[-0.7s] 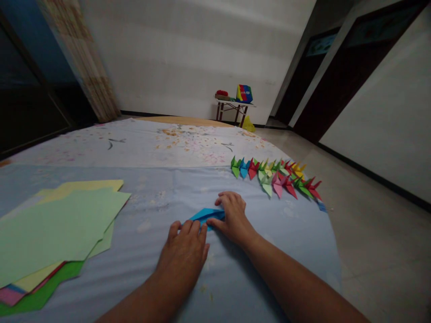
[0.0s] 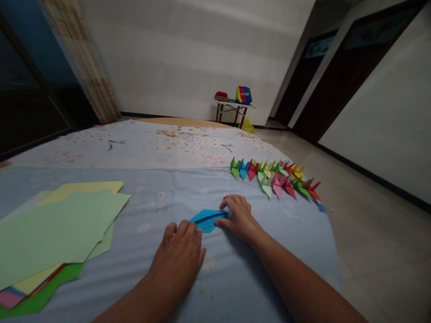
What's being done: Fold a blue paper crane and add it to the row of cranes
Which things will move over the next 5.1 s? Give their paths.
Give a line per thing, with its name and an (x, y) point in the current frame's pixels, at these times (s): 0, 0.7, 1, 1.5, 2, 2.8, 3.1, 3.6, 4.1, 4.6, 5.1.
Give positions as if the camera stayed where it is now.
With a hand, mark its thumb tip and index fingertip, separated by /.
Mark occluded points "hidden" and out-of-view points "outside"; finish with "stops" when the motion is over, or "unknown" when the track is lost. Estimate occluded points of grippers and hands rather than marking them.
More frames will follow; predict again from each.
left hand: (202, 247)/(202, 235) (201, 229)/(202, 221) (213, 236)/(210, 235) (193, 229)/(205, 218) (191, 228)/(204, 216) (202, 228)/(207, 223) (204, 226)/(207, 226) (203, 224)/(203, 226) (204, 232)/(210, 228) stops
right hand: (217, 222)/(220, 209) (215, 218)/(216, 211) (214, 218)/(211, 208) (202, 246)/(206, 219) (197, 250)/(200, 213) (213, 231)/(209, 225) (213, 226)/(210, 226) (212, 220)/(215, 221) (211, 219)/(215, 221) (212, 217)/(216, 218) (221, 216)/(222, 214)

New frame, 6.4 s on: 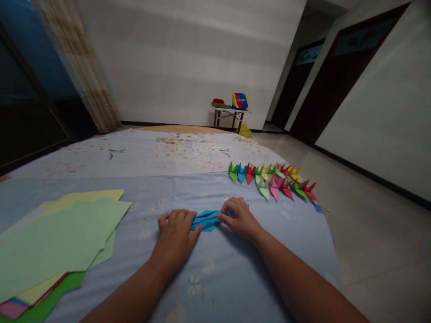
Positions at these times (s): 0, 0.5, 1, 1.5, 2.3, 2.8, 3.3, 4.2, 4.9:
left hand: (198, 226)/(198, 218) (198, 226)/(199, 219) (196, 227)/(204, 224) (205, 233)/(208, 229) (204, 236)/(208, 236) (203, 232)/(204, 235) (202, 230)/(201, 232) (203, 232)/(206, 231) (199, 237)/(209, 232)
right hand: (217, 216)/(221, 215) (215, 228)/(213, 208) (215, 221)/(213, 220) (214, 226)/(210, 223) (213, 234)/(210, 233) (210, 229)/(214, 227) stops

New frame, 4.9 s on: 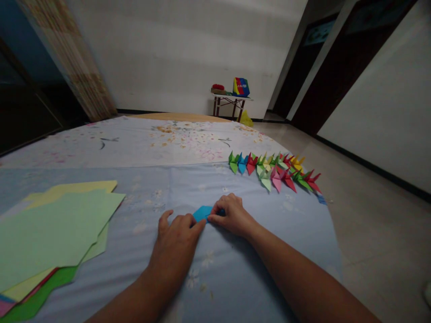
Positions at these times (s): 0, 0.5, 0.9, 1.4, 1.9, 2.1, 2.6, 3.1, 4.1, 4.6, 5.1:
left hand: (197, 230)/(207, 224) (201, 236)/(206, 229) (202, 238)/(207, 227) (201, 240)/(207, 231) (199, 242)/(205, 233) (202, 240)/(205, 233) (198, 228)/(197, 231) (198, 221)/(199, 215) (196, 229)/(201, 224) (198, 229)/(201, 228) (199, 227)/(199, 226)
right hand: (208, 218)/(213, 217) (208, 218)/(211, 218) (208, 218)/(213, 219) (207, 219)/(215, 210) (219, 211)/(224, 207) (214, 211)/(221, 206) (216, 217)/(219, 208) (211, 221)/(209, 218) (213, 219)/(202, 213) (205, 226)/(204, 223) (204, 223)/(206, 222)

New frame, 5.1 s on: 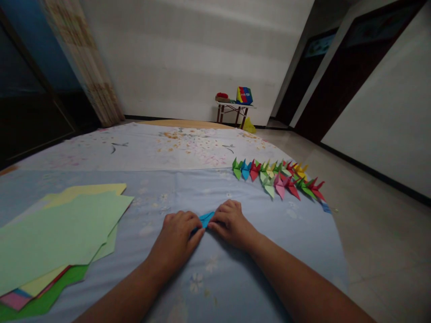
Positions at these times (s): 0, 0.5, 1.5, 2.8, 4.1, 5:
left hand: (204, 231)/(204, 231) (202, 227)/(203, 231) (200, 236)/(206, 236) (196, 237)/(203, 240) (192, 243)/(202, 242) (197, 224)/(198, 217)
right hand: (208, 227)/(210, 227) (208, 224)/(212, 225) (210, 229)/(205, 228) (215, 229)/(212, 224) (204, 242)/(203, 215) (209, 228)/(204, 211)

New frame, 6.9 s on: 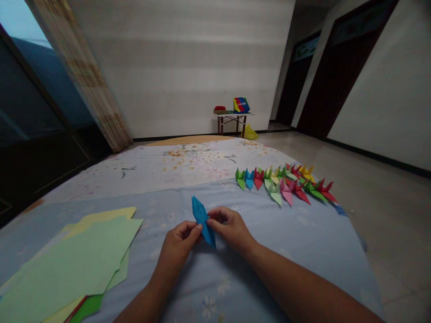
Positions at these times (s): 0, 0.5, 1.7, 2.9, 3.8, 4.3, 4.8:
left hand: (204, 226)/(204, 231) (204, 226)/(203, 233) (207, 232)/(211, 222) (201, 228)/(203, 222) (199, 222)/(200, 218) (201, 225)/(196, 219) (202, 225)/(200, 222)

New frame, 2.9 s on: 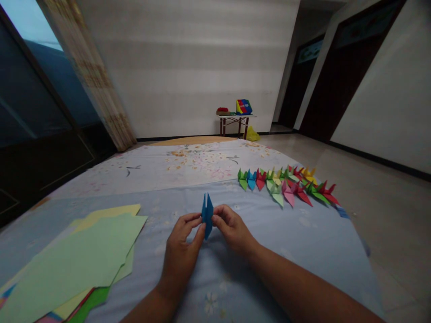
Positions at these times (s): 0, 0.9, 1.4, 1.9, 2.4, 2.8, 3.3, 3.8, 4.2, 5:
blue origami paper: (207, 216) (206, 218) (206, 220) (206, 222) (206, 227) (209, 236) (213, 238) stops
left hand: (205, 226)/(206, 220) (202, 220)/(203, 217) (205, 223)/(199, 217) (205, 223)/(203, 220) (205, 222)/(203, 220) (208, 231)/(201, 225) (211, 242)/(215, 241) (207, 247)/(220, 239) (209, 246)/(221, 240) (205, 251)/(219, 240)
right hand: (212, 216)/(211, 217) (211, 218)/(212, 219) (211, 216)/(213, 218) (210, 218)/(212, 220) (208, 222)/(213, 223) (214, 233)/(212, 218) (214, 235)/(217, 213) (214, 227)/(221, 212) (212, 216)/(221, 206) (212, 208)/(218, 197)

